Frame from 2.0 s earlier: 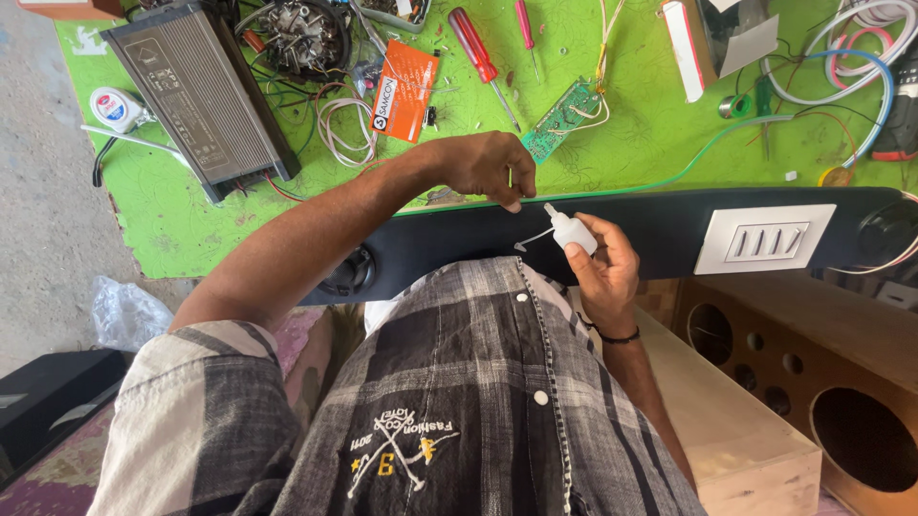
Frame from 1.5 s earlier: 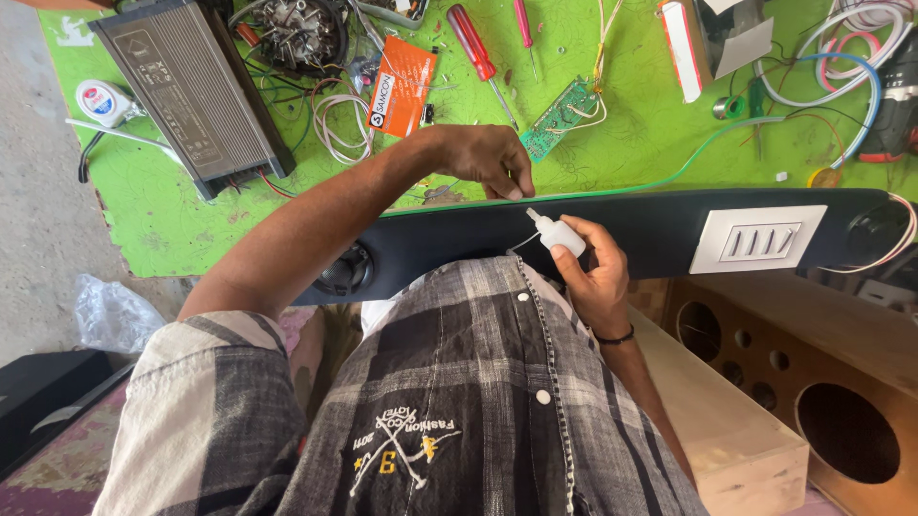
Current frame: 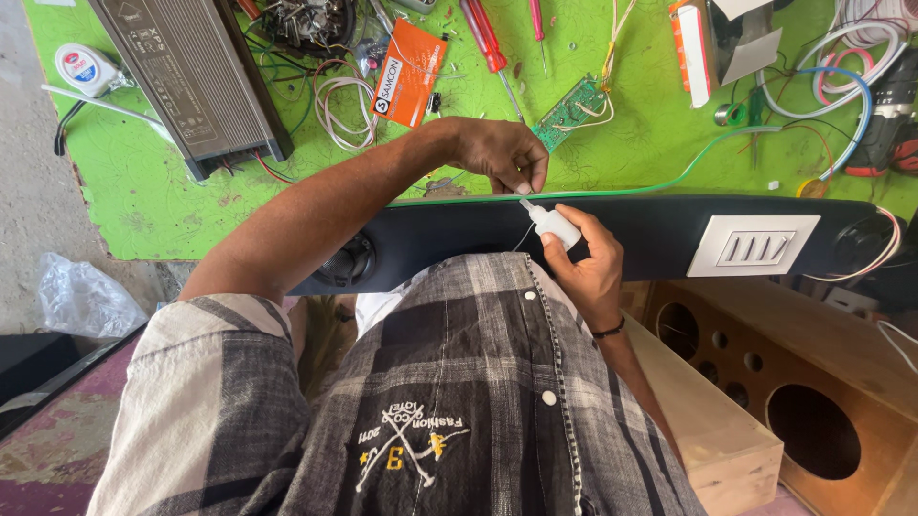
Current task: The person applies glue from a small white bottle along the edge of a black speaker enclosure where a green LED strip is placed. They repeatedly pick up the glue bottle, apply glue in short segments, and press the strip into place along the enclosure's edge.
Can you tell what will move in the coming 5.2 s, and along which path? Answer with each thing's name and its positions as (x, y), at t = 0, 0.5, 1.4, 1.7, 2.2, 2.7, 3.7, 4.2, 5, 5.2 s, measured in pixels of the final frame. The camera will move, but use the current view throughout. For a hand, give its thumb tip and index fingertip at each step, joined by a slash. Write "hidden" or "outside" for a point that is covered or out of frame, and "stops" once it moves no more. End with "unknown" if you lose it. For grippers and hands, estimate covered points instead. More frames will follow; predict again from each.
small white glue bottle: (555, 226) (556, 226) (559, 226) (556, 228) (554, 227) (570, 225) (580, 33) stops
left hand: (525, 196)/(531, 191) (526, 195)/(533, 190) (526, 194)/(531, 190) (525, 193)/(532, 190) (525, 193)/(531, 190) (525, 194)/(532, 191) (524, 196)/(534, 195) (522, 198)/(531, 196) (538, 207)/(535, 193) (540, 209)/(535, 191)
right hand: (546, 235)/(561, 206) (545, 234)/(558, 205) (549, 236)/(562, 209) (544, 235)/(559, 209) (542, 237)/(558, 208) (566, 233)/(574, 209) (591, 69)/(617, 39) (587, 206)/(580, 196) (564, 198)/(561, 192) (568, 202)/(562, 192)

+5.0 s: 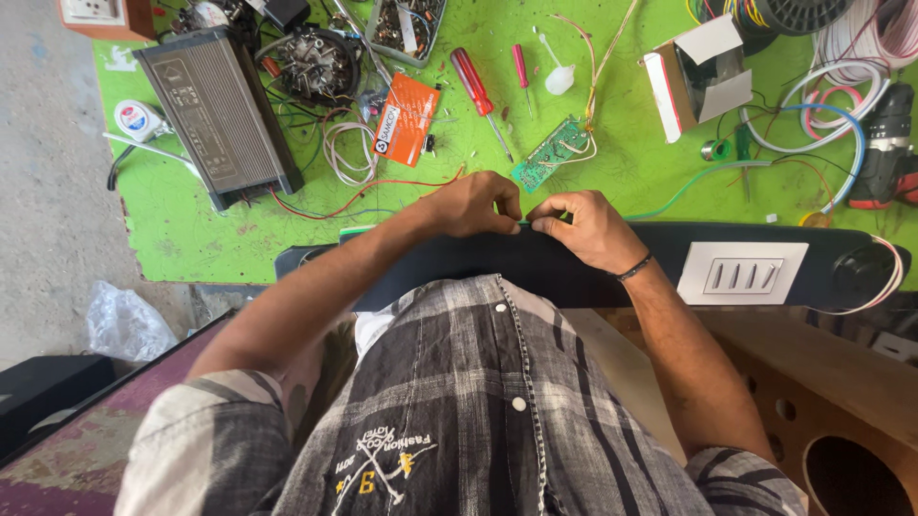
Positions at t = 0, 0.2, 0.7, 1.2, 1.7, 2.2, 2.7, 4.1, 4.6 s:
green LED strip: (552, 219) (554, 220) (567, 218) (566, 229) (594, 230) (613, 223) (619, 223) (552, 229) (550, 224)
left hand: (513, 233)/(512, 221) (516, 235)/(512, 220) (522, 234)/(523, 219) (540, 235)/(521, 231) (543, 242)/(528, 231) (548, 233)/(536, 226) (550, 234)/(535, 227) (540, 235)/(531, 221) (518, 223)/(526, 213)
right hand: (536, 225)/(534, 219) (540, 228)/(534, 219) (545, 227)/(539, 219) (578, 236)/(575, 225) (610, 245)/(624, 227) (724, 228)/(721, 215) (845, 232)/(828, 214) (563, 232)/(557, 224) (565, 228)/(564, 221)

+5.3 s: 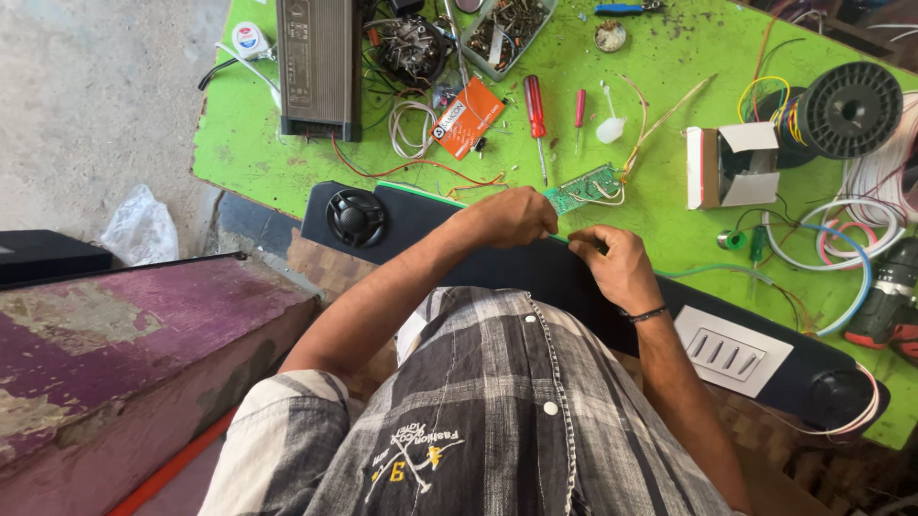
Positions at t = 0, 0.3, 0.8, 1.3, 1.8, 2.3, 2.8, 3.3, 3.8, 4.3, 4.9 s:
small white glue bottle: (610, 130) (610, 130) (610, 130) (610, 130) (610, 130) (610, 123) (693, 264) (662, 223) (686, 215) (657, 194) (656, 193)
green LED strip: (564, 239) (566, 240) (580, 241) (586, 243) (590, 252) (598, 244) (607, 251) stops
left hand: (544, 237)/(553, 234) (550, 241)/(553, 232) (550, 236)/(568, 234) (557, 234)/(570, 237) (558, 242)/(582, 253) (564, 233)/(584, 249) (567, 241)/(577, 242) (572, 249)/(579, 244) stops
right hand: (573, 245)/(573, 238) (576, 244)/(575, 238) (592, 249)/(592, 242) (601, 248)/(600, 243) (616, 230)/(620, 226) (594, 99)/(615, 77) (683, 253)/(708, 241) (661, 232)/(662, 211) (678, 211)/(698, 190) (641, 198)/(665, 165) (627, 269)/(632, 260)

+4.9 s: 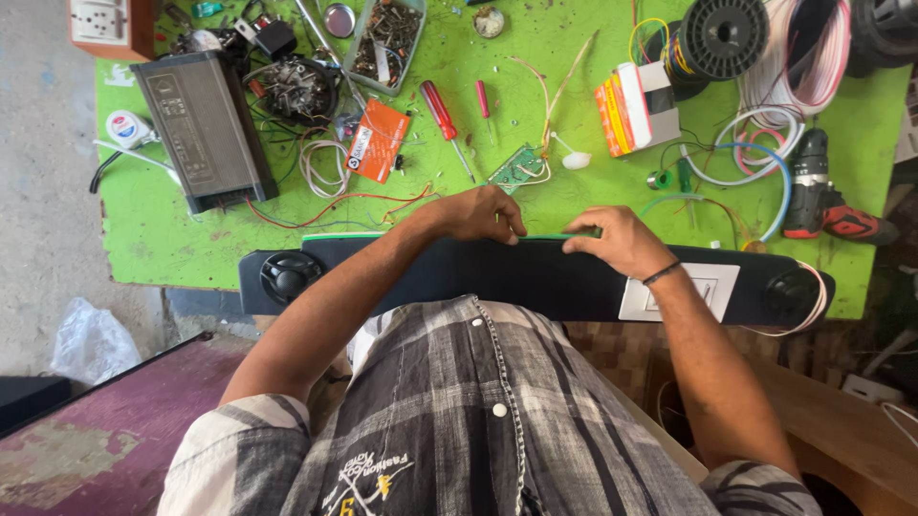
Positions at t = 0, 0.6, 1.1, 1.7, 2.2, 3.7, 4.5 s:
small white glue bottle: (577, 161) (577, 161) (577, 161) (577, 161) (577, 161) (538, 254) (521, 270)
green LED strip: (545, 236) (560, 235) (541, 235) (515, 234) (530, 233) (549, 232) (543, 234)
left hand: (510, 242)/(518, 233) (510, 238)/(515, 232) (514, 240)/(519, 233) (477, 232)/(492, 231) stops
right hand: (568, 245)/(571, 234) (873, 317)/(867, 307) (563, 231)/(566, 212) (526, 238)/(522, 232) (523, 237)/(516, 229) (531, 265)/(533, 237) (520, 266)/(514, 254)

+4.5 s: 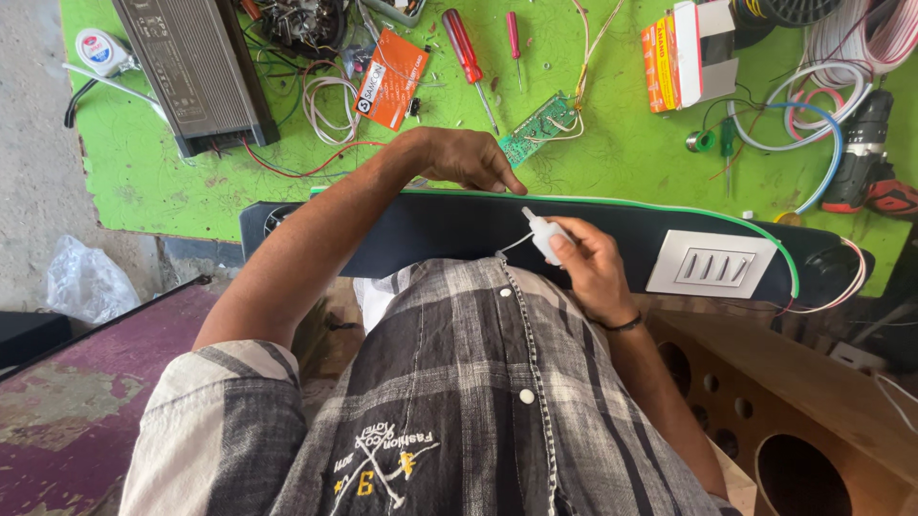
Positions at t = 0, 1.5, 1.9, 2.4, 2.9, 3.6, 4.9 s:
small white glue bottle: (548, 238) (549, 224) (565, 223) (553, 220) (553, 220) (558, 218) (563, 221)
right hand: (551, 236)/(545, 221) (538, 225)/(547, 217) (559, 221)/(563, 211) (544, 221)/(554, 205) (541, 222)/(553, 206) (547, 221)/(559, 202) (560, 223)/(562, 209)

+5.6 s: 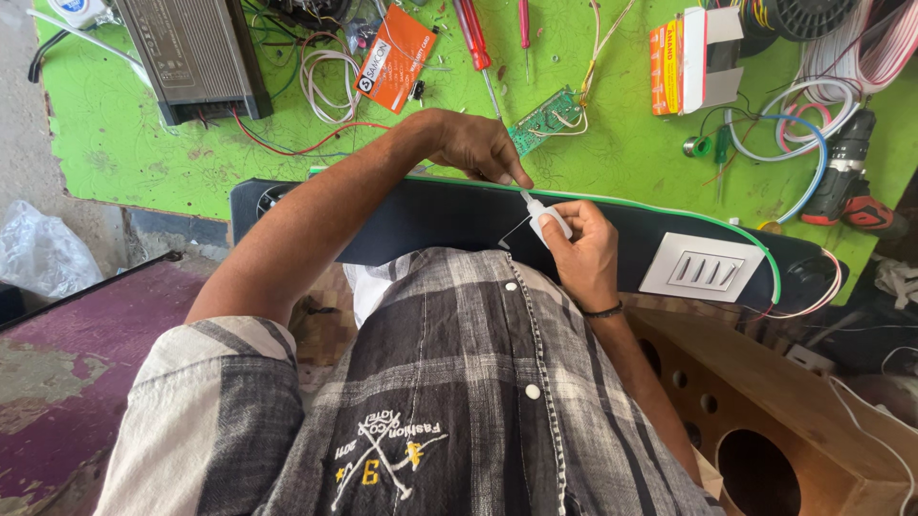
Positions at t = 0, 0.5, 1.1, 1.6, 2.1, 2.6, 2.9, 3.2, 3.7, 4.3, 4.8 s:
small white glue bottle: (548, 222) (547, 218) (569, 225) (629, 152) (631, 113) stops
green LED strip: (574, 195) (573, 194) (574, 194) (577, 199) (595, 194) (590, 196) (594, 199) (596, 198) (593, 198) (598, 199) (610, 203)
right hand: (545, 216)/(550, 214) (539, 212)/(549, 212) (566, 222)/(571, 215) (623, 162)/(635, 139) (612, 113)/(634, 81) (634, 155)/(638, 149) (550, 198)/(554, 191) stops

